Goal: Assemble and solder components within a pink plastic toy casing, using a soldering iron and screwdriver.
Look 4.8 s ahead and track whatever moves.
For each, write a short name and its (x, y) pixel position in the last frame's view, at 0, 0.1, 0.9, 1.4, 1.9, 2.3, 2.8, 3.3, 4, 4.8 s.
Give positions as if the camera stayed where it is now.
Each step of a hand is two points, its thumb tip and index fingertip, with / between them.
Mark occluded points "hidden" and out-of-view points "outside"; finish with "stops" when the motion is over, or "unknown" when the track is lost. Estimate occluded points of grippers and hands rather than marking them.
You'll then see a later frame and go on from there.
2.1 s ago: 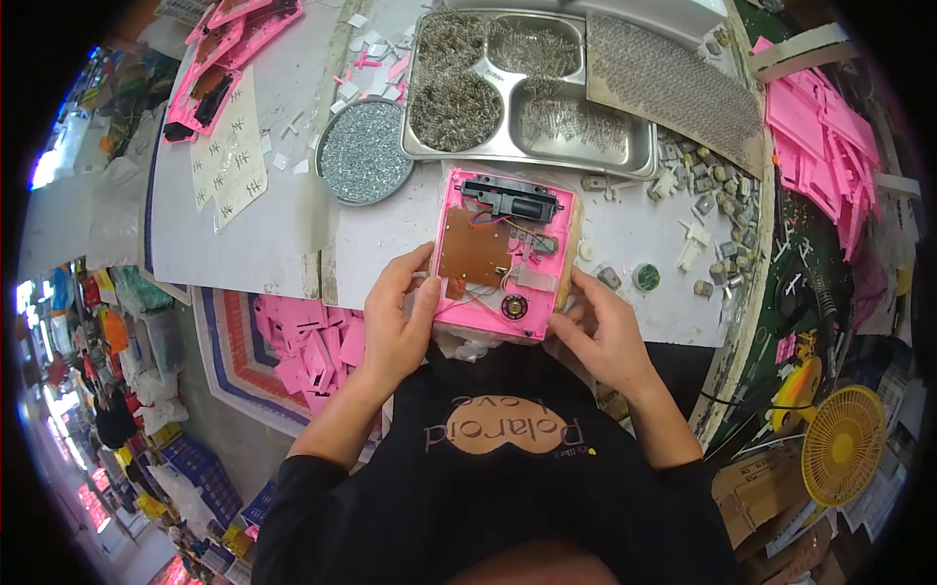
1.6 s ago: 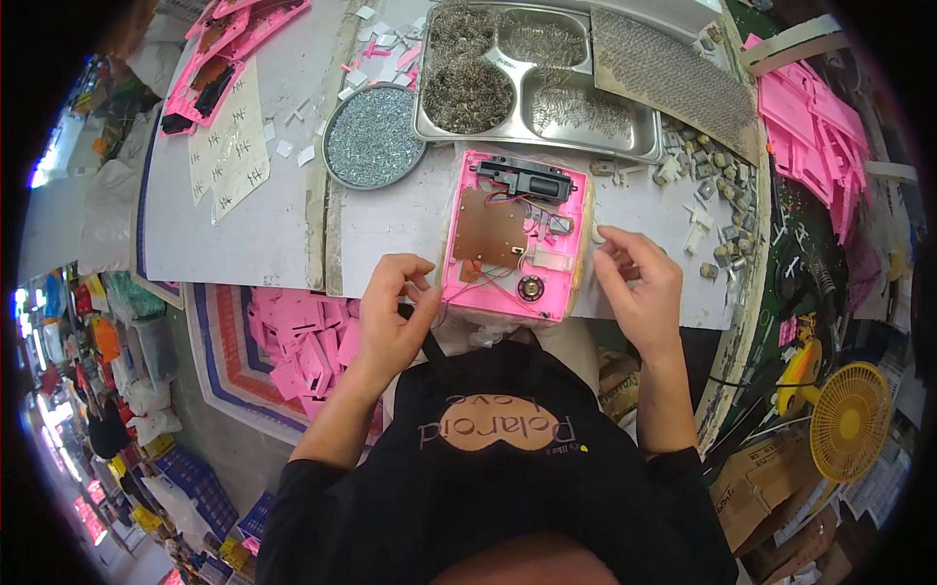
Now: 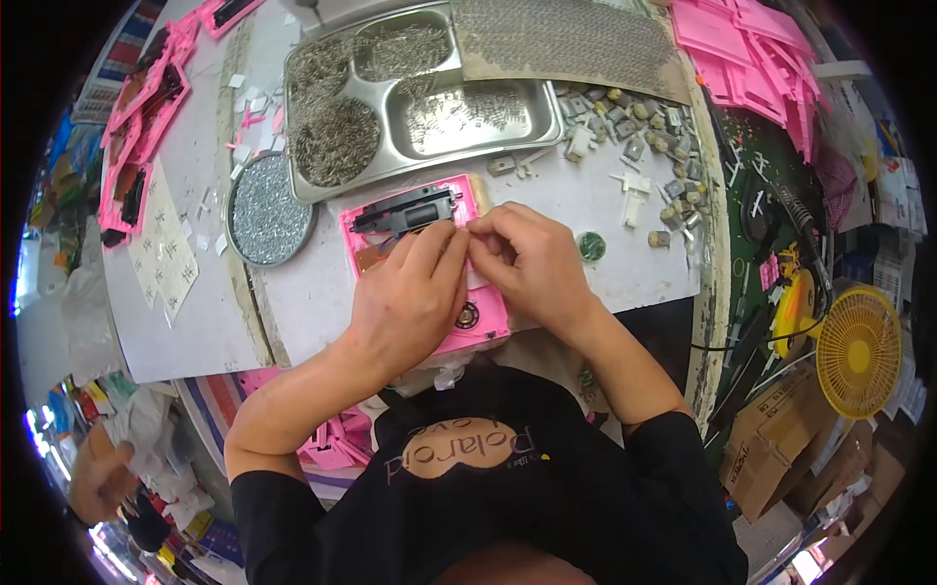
left hand: (456, 268)/(466, 232) (458, 276)/(469, 238) (366, 301)/(373, 285) (416, 366)/(401, 360) (405, 378)/(384, 361) (439, 324)/(448, 297) (401, 342)/(409, 310) (425, 318)/(428, 296) (406, 303)/(398, 276) (357, 347)/(336, 318)
right hand: (476, 244)/(478, 234) (478, 246)/(480, 235) (483, 246)/(486, 221) (478, 213)/(494, 223) (601, 266)/(605, 264) (578, 274)/(584, 269) (651, 197)/(650, 178) (639, 215)/(635, 197) (642, 223)/(644, 207) (751, 36)/(759, 44)

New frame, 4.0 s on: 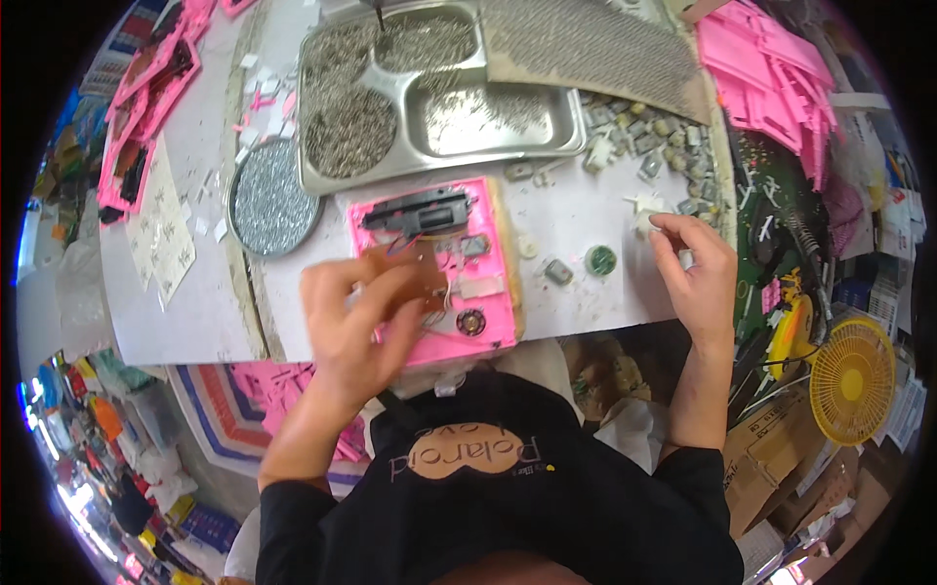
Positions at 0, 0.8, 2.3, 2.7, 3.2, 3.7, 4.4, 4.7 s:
pink plastic back cover: hidden hidden (442, 271) (431, 275) (431, 276) (420, 280) stops
left hand: (412, 305)/(407, 277) (358, 346)/(338, 315) (415, 301)/(377, 238) (402, 311)/(372, 254) (406, 319)/(378, 270) (428, 335)/(432, 299) stops
right hand: (656, 238)/(658, 222) (772, 56)/(779, 65) (518, 291)/(521, 239) (509, 297)/(499, 252) (502, 304)/(477, 264) (501, 308)/(480, 265) (490, 274)/(490, 247) (501, 171)/(509, 179)

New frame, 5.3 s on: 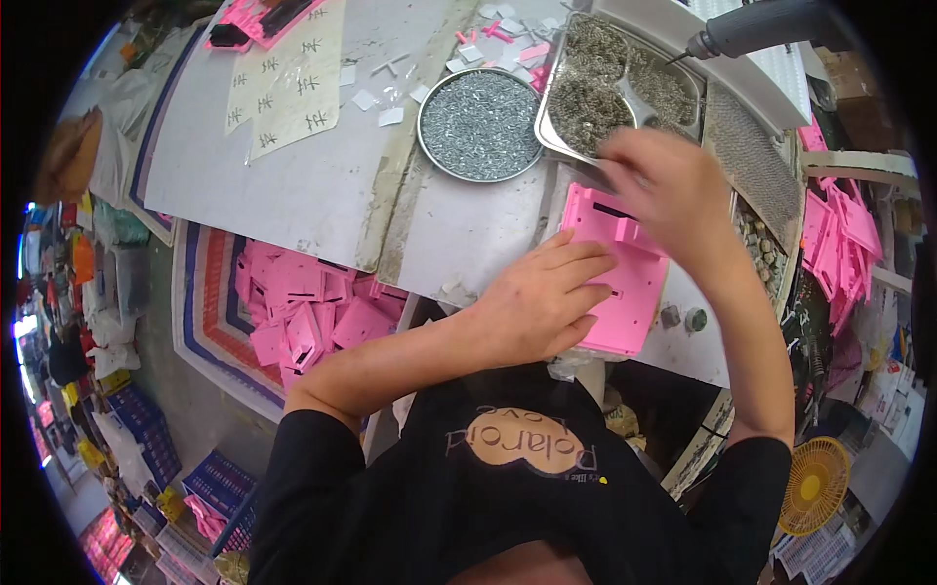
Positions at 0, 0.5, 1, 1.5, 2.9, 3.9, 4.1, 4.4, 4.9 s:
gray electric screwdriver: (761, 26) (761, 26) (761, 26) (761, 26) (761, 26) hidden hidden hidden (822, 146)
left hand: (584, 320)/(606, 296) (469, 143)/(457, 142) (470, 112)/(449, 116) (557, 191)/(539, 195) (464, 142)/(455, 133) (577, 234)/(583, 227) (629, 323)/(636, 313) (615, 325)/(631, 309) (477, 135)/(466, 128)
right hand: (618, 165)/(625, 168) (480, 100)/(490, 97) (590, 106)/(611, 109) (660, 218)/(662, 221) (483, 87)/(492, 86) (660, 292)/(661, 278) (678, 297)/(682, 283) (699, 301)/(704, 285) (853, 118)/(839, 78)

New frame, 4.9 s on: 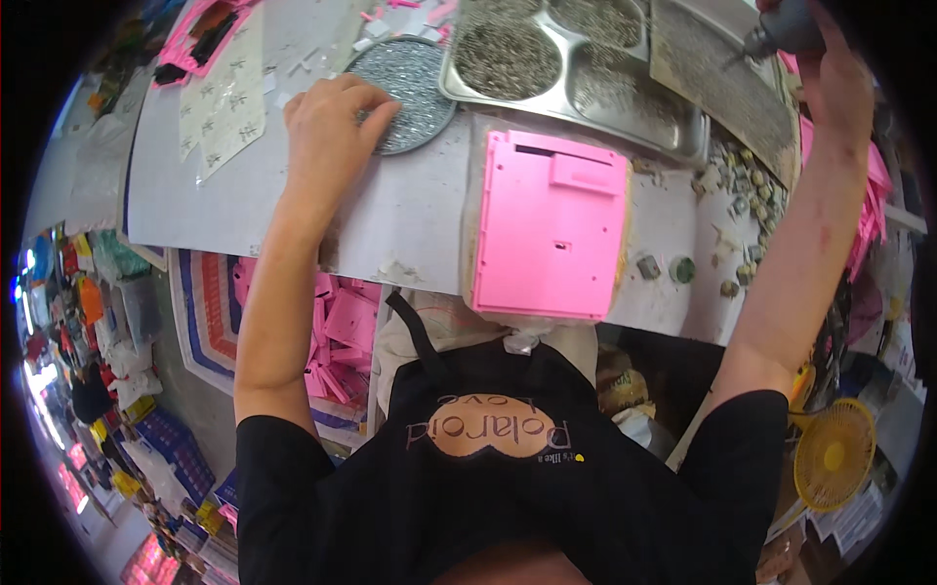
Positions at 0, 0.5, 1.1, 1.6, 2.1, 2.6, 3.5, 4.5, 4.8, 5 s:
gray electric screwdriver: (788, 29) (824, 295) (810, 277) (809, 356) (780, 399) (768, 415) (733, 400) (769, 155) (843, 233) (818, 307)
left hand: (392, 107)/(382, 103) (529, 234)/(533, 228) (449, 145)/(440, 119) (400, 82)/(383, 86) (466, 110)/(453, 110) (552, 259)/(561, 245) (558, 264)/(569, 244) (559, 271)/(565, 252) (556, 266)/(560, 255) (541, 258)/(548, 250)

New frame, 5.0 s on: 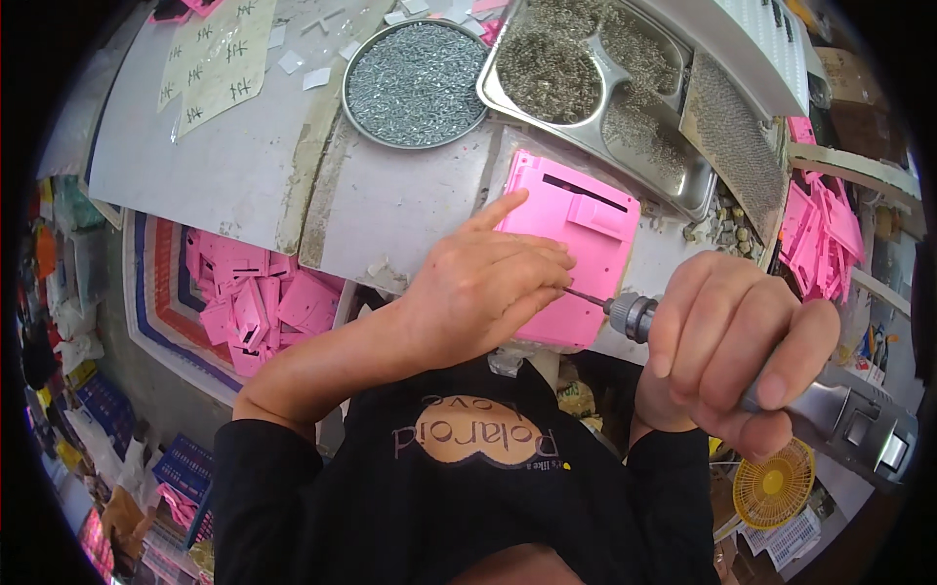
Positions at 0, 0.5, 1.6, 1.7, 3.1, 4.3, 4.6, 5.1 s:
gray electric screwdriver: (798, 388) (790, 363) (697, 190) (698, 187) (617, 410) (574, 483) (795, 438) (784, 334)
left hand: (547, 289)/(558, 283) (511, 271)/(512, 260) (523, 278)/(509, 274) (523, 277)/(508, 270) (449, 281)/(426, 286) (466, 325)/(514, 289) (530, 315)/(573, 288) (554, 295)/(584, 274)
right hand: (761, 476)/(770, 390) (751, 399)/(746, 317) (561, 164)/(586, 154) (565, 167)/(587, 151) (463, 352)/(498, 328) (448, 432)/(484, 401) (768, 399)/(779, 393) (729, 282)/(724, 278)

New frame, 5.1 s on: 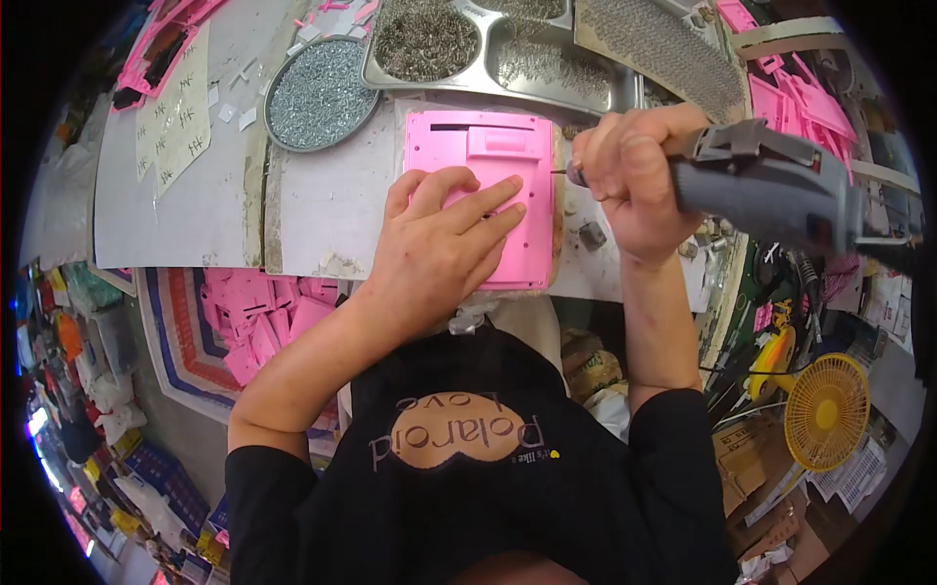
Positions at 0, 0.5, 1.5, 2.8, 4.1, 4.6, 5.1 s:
gray electric screwdriver: (739, 183) (795, 269) (798, 139) hidden hidden hidden outside
pink toy casing with circuit board and loose wires: hidden hidden (185, 1) (481, 202) stops
left hand: (492, 244)/(514, 213) (493, 155)/(483, 117) outside/(181, 0) (445, 296)/(433, 214) (460, 351)/(488, 327) (424, 349)/(412, 344) (420, 309)/(423, 296)
right hand: (632, 143)/(630, 145) (738, 271)/(732, 220) (751, 114)/(717, 60) (538, 188)/(549, 151) (528, 289)/(535, 212) (446, 308)/(437, 280) (556, 217)/(561, 198)

